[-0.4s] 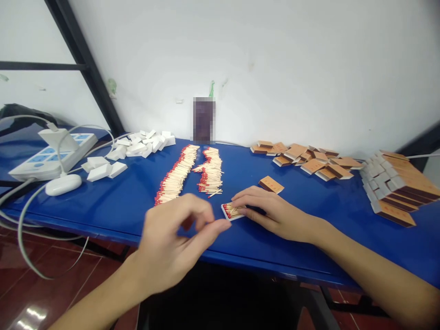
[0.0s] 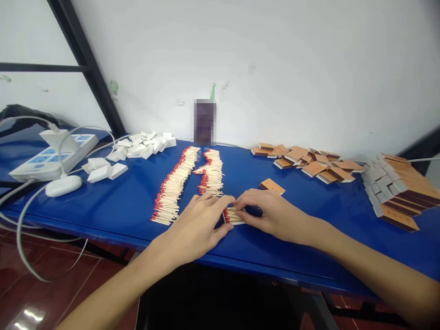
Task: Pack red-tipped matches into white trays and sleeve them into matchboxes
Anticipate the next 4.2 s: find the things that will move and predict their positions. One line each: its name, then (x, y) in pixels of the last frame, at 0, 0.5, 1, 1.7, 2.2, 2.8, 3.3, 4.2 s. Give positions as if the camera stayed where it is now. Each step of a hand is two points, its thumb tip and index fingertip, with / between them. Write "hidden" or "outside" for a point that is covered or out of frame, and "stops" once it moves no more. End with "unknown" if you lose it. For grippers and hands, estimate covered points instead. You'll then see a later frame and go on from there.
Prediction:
left hand: (231, 226)/(236, 206) (227, 229)/(232, 221) (226, 229)/(231, 218) (227, 231)/(232, 223) (227, 231)/(230, 228) (225, 230)/(227, 222) (225, 231)/(224, 228) (226, 230)/(228, 221)
right hand: (237, 214)/(239, 218) (237, 219)/(240, 221) (236, 219)/(235, 219) (238, 222)/(239, 227) (236, 218)/(238, 223) stops

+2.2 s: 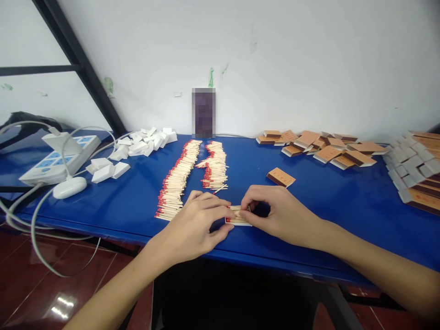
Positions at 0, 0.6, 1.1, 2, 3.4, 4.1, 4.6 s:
left hand: (233, 225)/(236, 222) (231, 224)/(233, 216) (231, 225)/(229, 222) (232, 224)/(234, 215) (233, 225)/(238, 217) (225, 227)/(232, 216) (223, 226)/(225, 203)
right hand: (242, 211)/(244, 216) (244, 212)/(247, 218) (245, 211)/(247, 217) (242, 211)/(246, 216) (242, 210)/(242, 212) (232, 190)/(229, 191) (225, 192)/(225, 196)

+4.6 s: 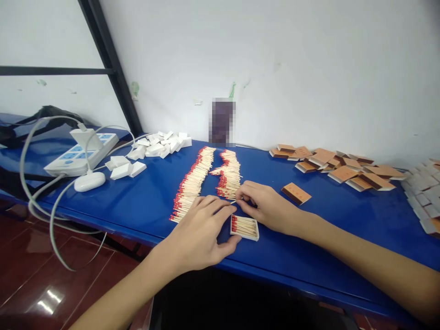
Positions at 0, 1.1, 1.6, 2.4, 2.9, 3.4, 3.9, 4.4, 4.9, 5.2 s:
left hand: (238, 235)/(241, 211) (220, 191)/(220, 190) (224, 193)/(222, 196) (230, 198)/(227, 200) (230, 201)/(229, 202) (231, 201)/(228, 199) (231, 202)/(229, 201) (233, 205)/(232, 206) (224, 200)/(230, 202) (226, 201)/(230, 203)
right hand: (240, 200)/(240, 204) (242, 200)/(242, 202) (243, 197)/(242, 202) (245, 197)/(241, 202) (244, 198)/(239, 202) (245, 197)/(239, 199) (245, 198)/(240, 202) (245, 199)/(246, 206) (245, 200)/(247, 204) (253, 199)/(249, 200)

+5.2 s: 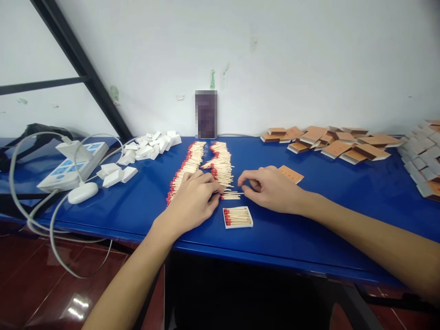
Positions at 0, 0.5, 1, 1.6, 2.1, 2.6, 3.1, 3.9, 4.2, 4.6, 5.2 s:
small bunch of red-tipped matches: (231, 196) (231, 196) (231, 196) (230, 196) (230, 197) (231, 197) (230, 196) (229, 194) (231, 203) (235, 215) (235, 216)
left hand: (218, 194)/(223, 196) (219, 193)/(223, 196) (219, 194)/(224, 197) (225, 195)/(227, 194) (228, 198)/(225, 199) (228, 198)/(225, 201) (227, 195)/(222, 197) (226, 194)/(220, 195) (229, 204)/(223, 207) (218, 202)/(219, 197) (214, 194)/(210, 199)
right hand: (245, 188)/(242, 190) (242, 191)/(242, 192) (239, 191)/(237, 196) (235, 198)/(232, 199) (236, 196)/(233, 198) (234, 198)/(235, 202) (235, 196)/(235, 200) (235, 195)/(236, 199) (240, 204)/(243, 210) (247, 219)/(249, 225) (247, 219)/(252, 226)

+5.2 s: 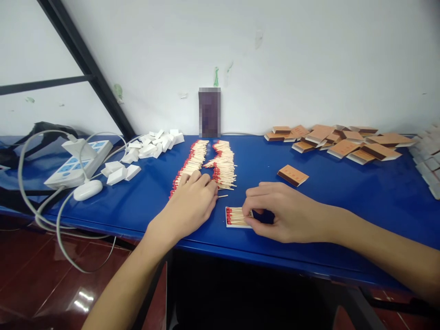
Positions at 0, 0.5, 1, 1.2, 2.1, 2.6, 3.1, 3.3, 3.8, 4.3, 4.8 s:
white tray filled with matches: (239, 217) (239, 217) (240, 219) (240, 218) (238, 216) (239, 218) (244, 228) (247, 226) (243, 229) stops
brown matchbox sleeve: (293, 175) (293, 175) (293, 175) (293, 175) (282, 212) (266, 221) (265, 226) (267, 222) (258, 227) stops
single red-tipped match: (222, 196) (241, 215) hidden hidden hidden hidden hidden hidden hidden hidden hidden
left hand: (217, 193)/(212, 198) (233, 215)/(231, 221) (227, 205)/(232, 210) (230, 209)/(237, 214) (227, 220)/(219, 238) (231, 226)/(237, 213) (240, 240)/(236, 223) (237, 242)/(238, 227) (236, 240)/(243, 233) stops
right hand: (250, 219)/(254, 225) (256, 205)/(267, 213) (249, 217)/(250, 218) (247, 227)/(241, 221) (282, 217)/(282, 209) (269, 229)/(262, 215) (270, 235)/(261, 218) (273, 234)/(266, 218) (261, 238)/(257, 226) (261, 238)/(255, 230) (267, 239)/(259, 231)

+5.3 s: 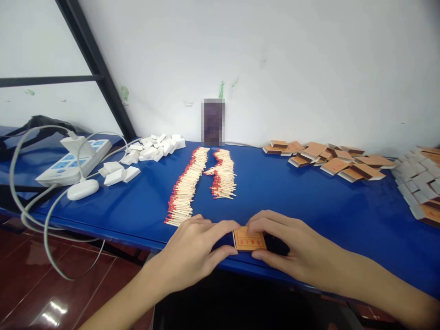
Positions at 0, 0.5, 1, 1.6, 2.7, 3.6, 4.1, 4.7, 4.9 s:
brown matchbox sleeve: (250, 239) (247, 238) (320, 224) outside hidden hidden hidden hidden hidden
brown matchbox sleeve: hidden hidden hidden hidden (349, 171) (287, 185) stops
left hand: (235, 250)/(238, 231) (233, 247)/(236, 246) (232, 248)/(234, 239) (233, 246)/(238, 227) (163, 149)/(159, 149) (225, 242)/(237, 236) (231, 246)/(237, 238) (230, 248)/(234, 246) (228, 249)/(234, 248)
right hand: (256, 252)/(249, 242) (251, 250)/(245, 247) (338, 236)/(320, 218) outside (353, 168)/(351, 164) (230, 202)/(228, 199) (227, 202)/(227, 204) stops

